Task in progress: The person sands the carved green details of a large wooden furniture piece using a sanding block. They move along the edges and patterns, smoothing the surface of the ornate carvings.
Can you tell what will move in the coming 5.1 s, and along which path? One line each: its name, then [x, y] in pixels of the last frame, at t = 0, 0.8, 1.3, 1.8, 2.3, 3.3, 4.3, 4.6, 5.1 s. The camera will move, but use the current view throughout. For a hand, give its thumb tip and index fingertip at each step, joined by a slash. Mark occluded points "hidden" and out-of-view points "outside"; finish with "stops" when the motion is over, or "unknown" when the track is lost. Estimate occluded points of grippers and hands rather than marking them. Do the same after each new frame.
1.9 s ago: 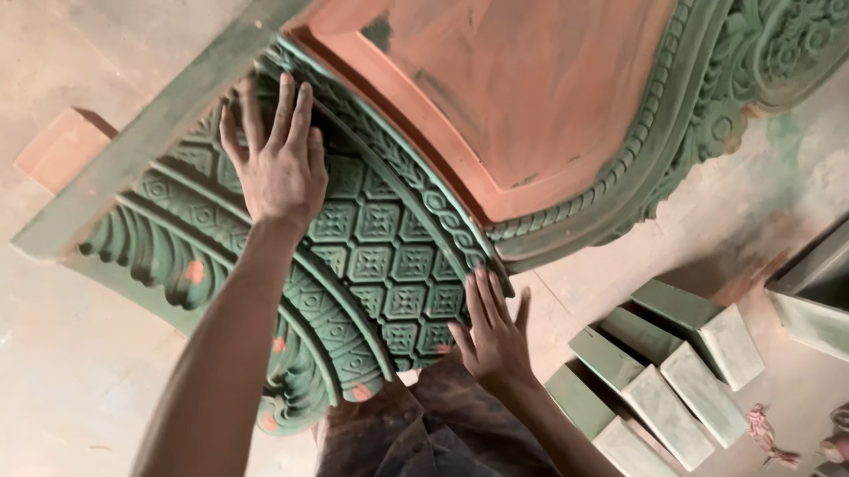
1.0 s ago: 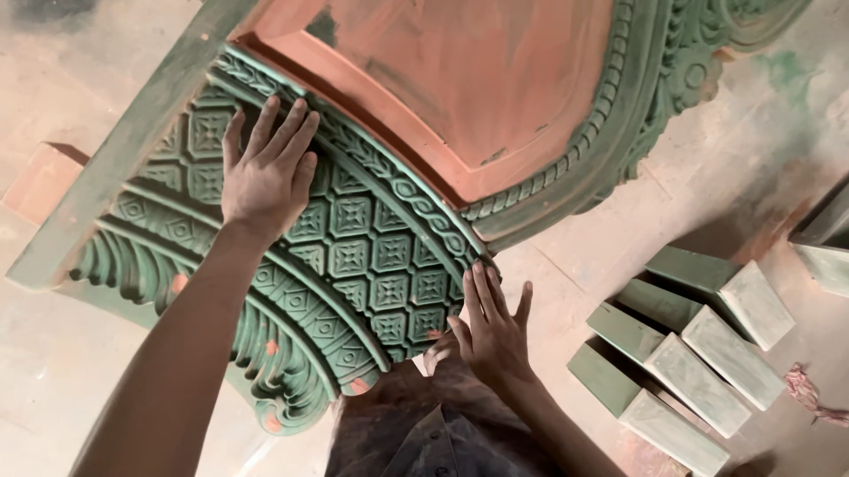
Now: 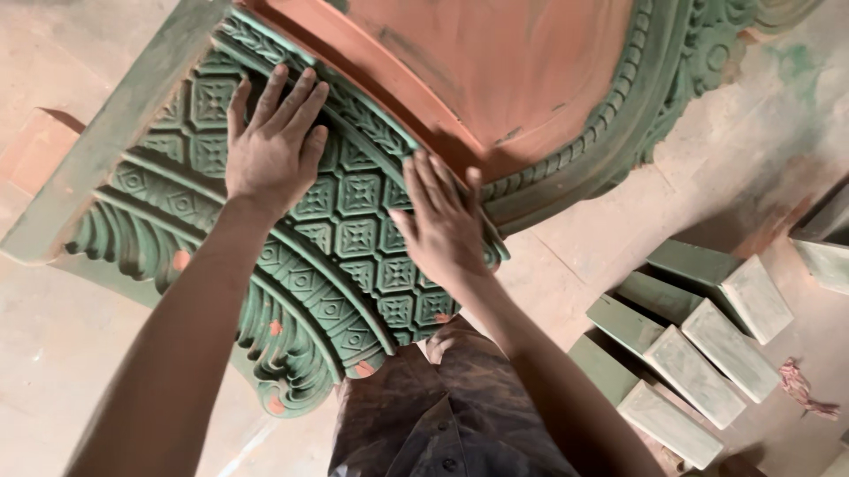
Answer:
left hand: [322, 128]/[323, 83] [320, 127]/[322, 84] [319, 125]/[322, 83] [317, 117]/[319, 77] [320, 125]/[321, 78] [248, 95]/[218, 58] stops
right hand: [400, 219]/[418, 169] [501, 287]/[484, 270] [507, 286]/[498, 263] [511, 284]/[497, 263] [518, 284]/[499, 269] [382, 142]/[376, 136] [345, 98]/[335, 91] [348, 97]/[343, 75] [356, 101]/[338, 82]

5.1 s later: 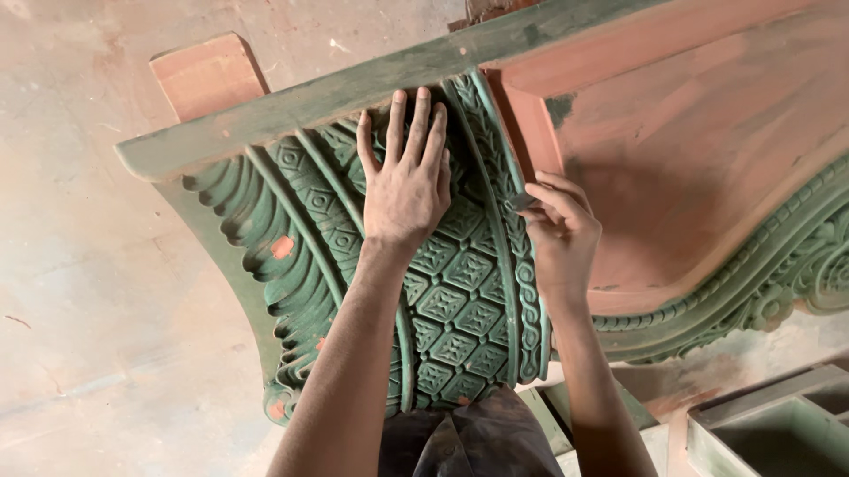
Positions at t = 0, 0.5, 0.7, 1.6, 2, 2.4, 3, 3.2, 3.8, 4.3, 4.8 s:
small folded gray sandpaper: [523, 203] [510, 191] [504, 190] [498, 161] [499, 169] [537, 198] [530, 239] [523, 221] [525, 219] [511, 228] [517, 236]
left hand: [444, 150]/[437, 105] [444, 151]/[437, 104] [443, 152]/[437, 105] [444, 151]/[437, 106] [443, 149]/[437, 104] [451, 155]/[453, 109] [463, 171]/[486, 140] stops
right hand: [531, 211]/[528, 188] [512, 197]/[516, 190] [508, 195]/[511, 190] [500, 173]/[502, 168] [499, 169]/[501, 168] [536, 202]/[540, 196] [527, 245]/[534, 238] [524, 230]/[529, 225] [526, 230]/[530, 226] [515, 235]/[514, 234] [518, 231]/[517, 230]

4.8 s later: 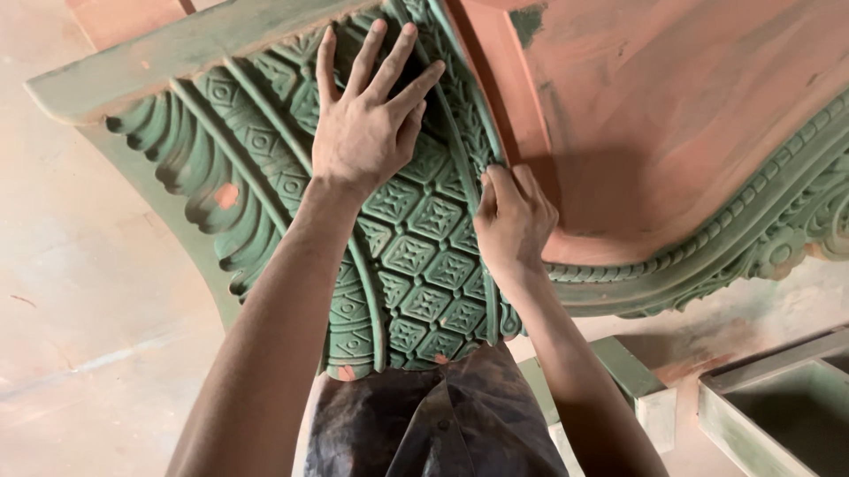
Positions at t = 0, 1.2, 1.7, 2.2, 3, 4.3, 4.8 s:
small folded gray sandpaper: [486, 176] [471, 153] [473, 144] [463, 135] [500, 190] [478, 182] [507, 214]
right hand: [487, 171]/[485, 169] [473, 155]/[475, 153] [476, 150]/[481, 149] [471, 144]/[472, 149] [502, 191]/[503, 191] [483, 189]/[487, 190] [506, 218]/[511, 215]

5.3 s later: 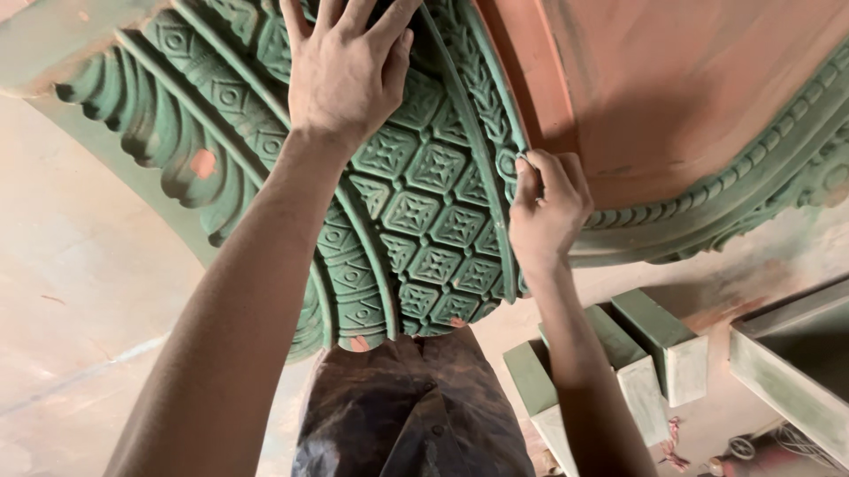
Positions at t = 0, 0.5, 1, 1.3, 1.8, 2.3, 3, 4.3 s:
small folded gray sandpaper: [521, 155] [514, 146] [515, 137] [510, 137] [502, 143] [534, 190] [541, 238] hidden
left hand: [393, 34]/outside [394, 35]/outside [399, 38]/outside [395, 38]/outside [395, 38]/[400, 19] [395, 36]/[397, 36] [399, 33]/[408, 9] [548, 142]/[561, 77]
right hand: [526, 165]/[529, 160] [519, 155]/[521, 145] [533, 158]/[522, 148] [528, 151]/[521, 145] [517, 147]/[506, 143] [539, 190]/[539, 186] [543, 251]/[545, 240] [598, 258]/[641, 225]

